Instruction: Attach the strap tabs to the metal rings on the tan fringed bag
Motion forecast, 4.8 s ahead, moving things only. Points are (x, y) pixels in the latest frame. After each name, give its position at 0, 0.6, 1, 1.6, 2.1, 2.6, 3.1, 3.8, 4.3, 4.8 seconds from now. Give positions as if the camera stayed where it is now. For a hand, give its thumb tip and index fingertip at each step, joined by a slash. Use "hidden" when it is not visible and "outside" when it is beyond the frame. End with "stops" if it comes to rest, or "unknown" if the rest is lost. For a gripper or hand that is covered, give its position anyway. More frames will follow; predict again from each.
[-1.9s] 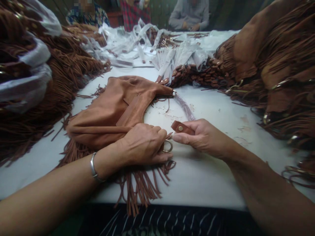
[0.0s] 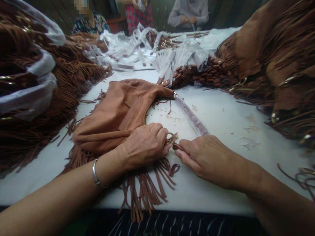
gold metal ring: (170, 138) (170, 133) (171, 135) (169, 135) (167, 135) (165, 135) (165, 131) (168, 134) (167, 136) (167, 153)
left hand: (170, 143)/(163, 139) (165, 138)/(162, 138) (167, 140)/(162, 140) (166, 140)/(159, 139) (165, 138)/(159, 138) (164, 139)/(158, 139) (166, 136)/(159, 135) (165, 138)/(160, 138) (164, 142)/(157, 140) (164, 158)/(161, 153)
right hand: (180, 150)/(185, 155) (176, 144)/(179, 151) (177, 147)/(180, 153) (174, 145)/(178, 153) (173, 145)/(175, 148) (172, 147)/(174, 149) (174, 143)/(176, 146) (174, 145)/(177, 151) (173, 144)/(178, 150) (177, 152)/(183, 160)

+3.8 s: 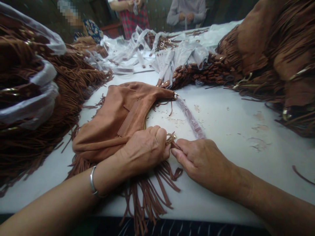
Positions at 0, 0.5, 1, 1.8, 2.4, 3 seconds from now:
plastic-wrapped strap with tan tabs: (196, 127) (195, 127) (194, 128) (191, 128) (188, 124) (181, 126)
gold metal ring: (169, 138) (168, 140) (169, 158) (171, 155) (169, 141) (169, 147)
left hand: (166, 143)/(161, 142) (166, 147)/(159, 144) (166, 164)/(163, 158) (168, 158)/(164, 152) (166, 145)/(161, 144) (162, 154)/(158, 152)
right hand: (176, 150)/(179, 156) (175, 149)/(181, 155) (179, 158)/(186, 166) (179, 160)/(186, 165) (174, 143)/(179, 151) (174, 150)/(175, 153)

